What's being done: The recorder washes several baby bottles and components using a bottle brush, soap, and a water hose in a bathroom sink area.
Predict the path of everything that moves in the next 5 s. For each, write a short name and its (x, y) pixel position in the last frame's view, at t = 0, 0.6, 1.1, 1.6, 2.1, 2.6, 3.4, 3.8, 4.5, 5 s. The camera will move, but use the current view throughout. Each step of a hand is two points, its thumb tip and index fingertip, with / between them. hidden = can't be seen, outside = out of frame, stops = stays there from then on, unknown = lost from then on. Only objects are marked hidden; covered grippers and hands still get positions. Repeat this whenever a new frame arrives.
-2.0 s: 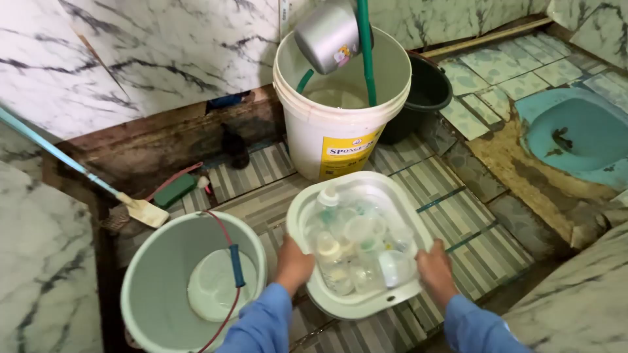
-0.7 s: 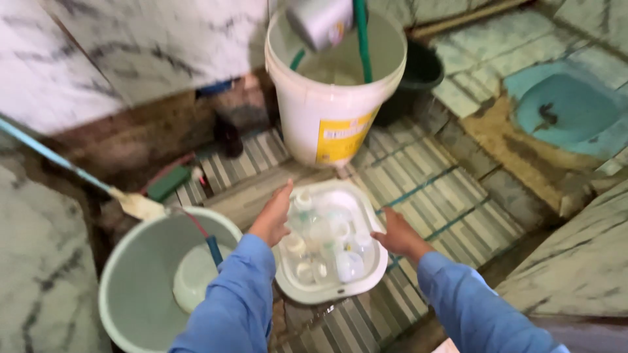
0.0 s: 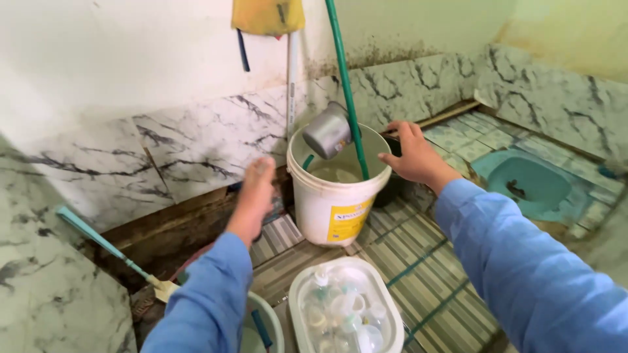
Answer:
green water hose: (346, 90) (346, 90) (346, 90) (346, 90) (346, 90) (346, 90) (349, 64) (344, 59) (262, 73) (240, 26)
left hand: (270, 160)/(266, 161) (292, 162)/(294, 174) (299, 160)/(291, 166) (294, 165)/(290, 174) (290, 87)/(264, 71) (317, 56)/(289, 9) (325, 87)/(292, 54) (354, 137)/(339, 108) (284, 65)/(284, 73) (260, 21)/(250, 67)
right hand: (382, 159)/(390, 128) (382, 115)/(387, 89) outside outside outside outside (350, 94)/(355, 100) (341, 75)/(336, 86) (308, 183)/(309, 183) (256, 205)/(278, 212)

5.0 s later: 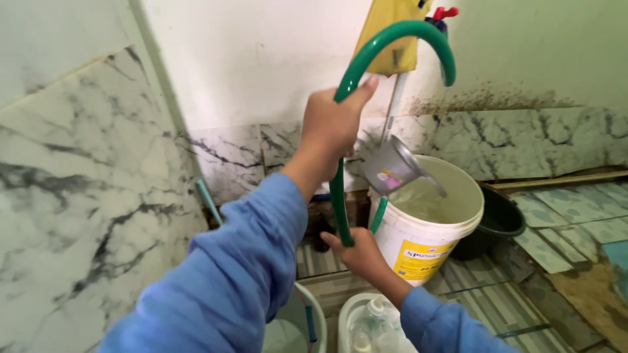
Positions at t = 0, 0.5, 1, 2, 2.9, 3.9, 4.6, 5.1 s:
green water hose: (353, 76) (438, 175) (371, 227) (326, 222) (379, 257) (403, 256) (403, 263) (497, 265)
grey-green bucket with red handle: (296, 322) (296, 322) (296, 322) (282, 336) (289, 320) stops
left hand: (375, 81)/(355, 118) (294, 163)/(306, 176) (292, 231)/(290, 231) (261, 226)/(261, 234) (280, 320)/(268, 317) (364, 336)/(354, 310) (346, 316)/(325, 318) (441, 248)/(434, 229)
right hand: (324, 235)/(342, 248) (304, 198)/(315, 223) (303, 231)/(303, 230) outside (384, 308)/(375, 287) outside (398, 344)/(398, 318) (384, 284)/(382, 293)

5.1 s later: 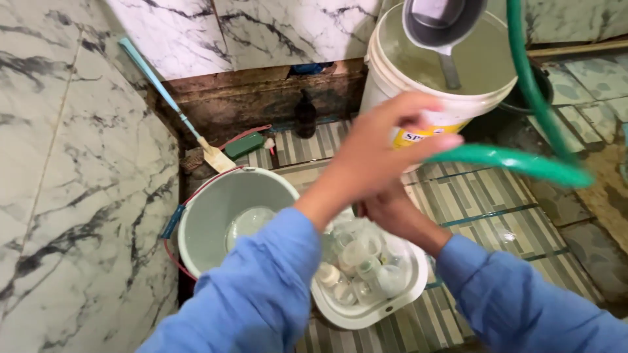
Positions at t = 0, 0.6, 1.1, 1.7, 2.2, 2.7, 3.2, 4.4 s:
green water hose: (520, 163) (488, 171) (494, 169) (498, 165) (513, 157) (506, 163) (524, 165) (482, 179)
left hand: (444, 140)/(437, 110) (282, 158)/(288, 161) (286, 164)/(291, 166) (297, 174)/(302, 175) (316, 178)/(320, 178) (313, 179)/(317, 180) (310, 183)/(315, 181) (314, 185)/(316, 185)
right hand: (358, 184)/(356, 195) (371, 164)/(367, 168) (377, 171)/(369, 183) (392, 165)/(384, 176) (417, 162)/(406, 172) (403, 171)/(394, 186) (428, 173)/(421, 187) (368, 178)/(359, 188)

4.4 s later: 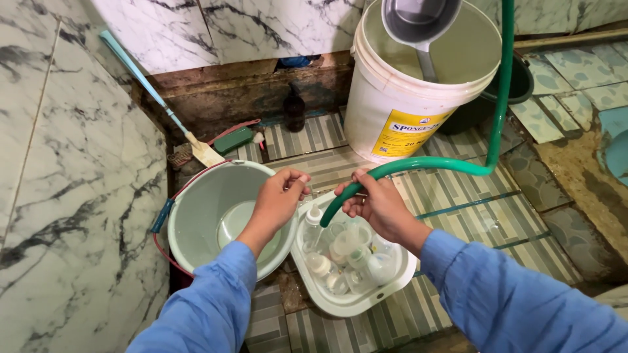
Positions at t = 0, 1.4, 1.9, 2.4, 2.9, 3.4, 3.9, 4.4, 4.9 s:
green water hose: (471, 169) (484, 157) (499, 158) (488, 159) (498, 149) (393, 191) (359, 156) (369, 153) (377, 140)
left hand: (305, 179)/(307, 180) (301, 180)/(307, 180) (303, 180)/(309, 180) (302, 178)/(309, 179) (300, 179)/(306, 178) (300, 185)/(292, 150) (255, 212)/(244, 210) (276, 245)/(270, 208) (354, 159)/(346, 120)
right hand: (359, 171)/(350, 182) (380, 161)/(370, 172) (394, 167)/(386, 176) (381, 173)/(374, 184) (395, 157)/(388, 166) (255, 196)/(254, 197) (323, 221)/(317, 221) (341, 199)/(341, 196) (389, 184)/(420, 150)

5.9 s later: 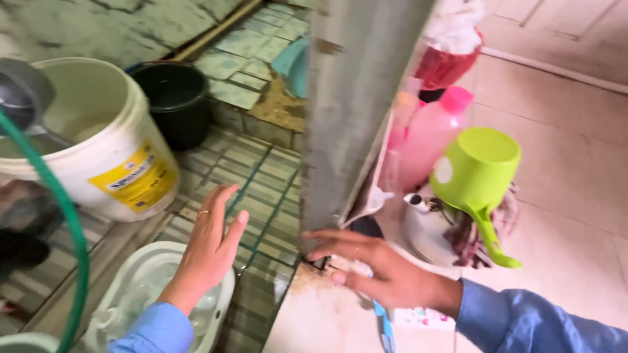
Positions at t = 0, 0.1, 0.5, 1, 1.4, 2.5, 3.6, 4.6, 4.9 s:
black brush cup: (365, 227) (365, 227) (365, 227) (365, 227) (360, 232) (352, 236) (352, 247) stops
blue bottle brush: (383, 319) (383, 319) (383, 319) (383, 319) (383, 319) (341, 230) (338, 260) stops
white soap bottle with purple cap: (422, 318) (422, 318) (422, 318) (422, 318) (422, 318) (422, 318) (419, 319) (76, 305) (40, 295)
left hand: (247, 216)/(236, 186) (258, 207)/(250, 184) (267, 200)/(260, 185) (272, 219)/(271, 224) (262, 224)/(261, 227) (261, 224)/(265, 230) (268, 227)/(267, 231) (152, 287)/(147, 254) (136, 280)/(123, 250)
right hand: (334, 278)/(314, 259) (372, 254)/(357, 245) (404, 239)/(399, 231) (401, 285)/(397, 257) (353, 261)/(367, 212) (366, 229)/(357, 246) (417, 329)/(407, 297) (97, 259)/(72, 214) (72, 223)/(95, 190)

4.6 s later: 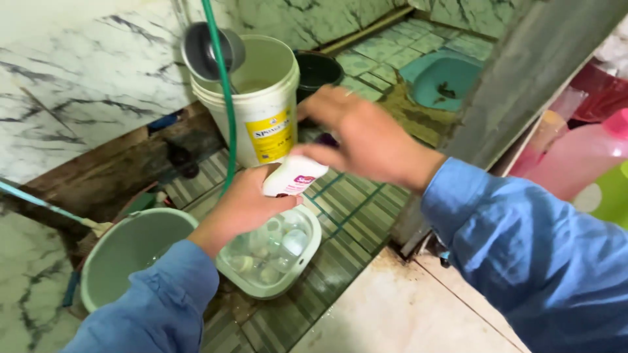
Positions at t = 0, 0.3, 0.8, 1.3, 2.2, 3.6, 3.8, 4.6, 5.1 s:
white soap bottle with purple cap: (297, 174) (275, 161) (300, 141) (316, 128) (318, 142) (332, 101) (326, 96) (327, 99) (335, 161)
clear baby bottle with blue print: hidden hidden hidden hidden (298, 213) (291, 175) (292, 175) (291, 170) (311, 176)
left hand: (300, 202)/(298, 178) (295, 190)/(286, 168) (316, 174)/(305, 157) (286, 197)/(277, 184) (302, 208)/(295, 198) (311, 177)/(304, 165) (311, 173)/(305, 160) (307, 166)/(302, 156) (322, 168)/(322, 157)
right hand: (300, 155)/(300, 115) (287, 126)/(304, 108) (321, 88)/(334, 87) (319, 146)/(323, 133) (325, 172)/(332, 162) (343, 116)/(335, 107) (333, 112)/(332, 105) (339, 113)/(335, 106) (338, 183)/(345, 161)

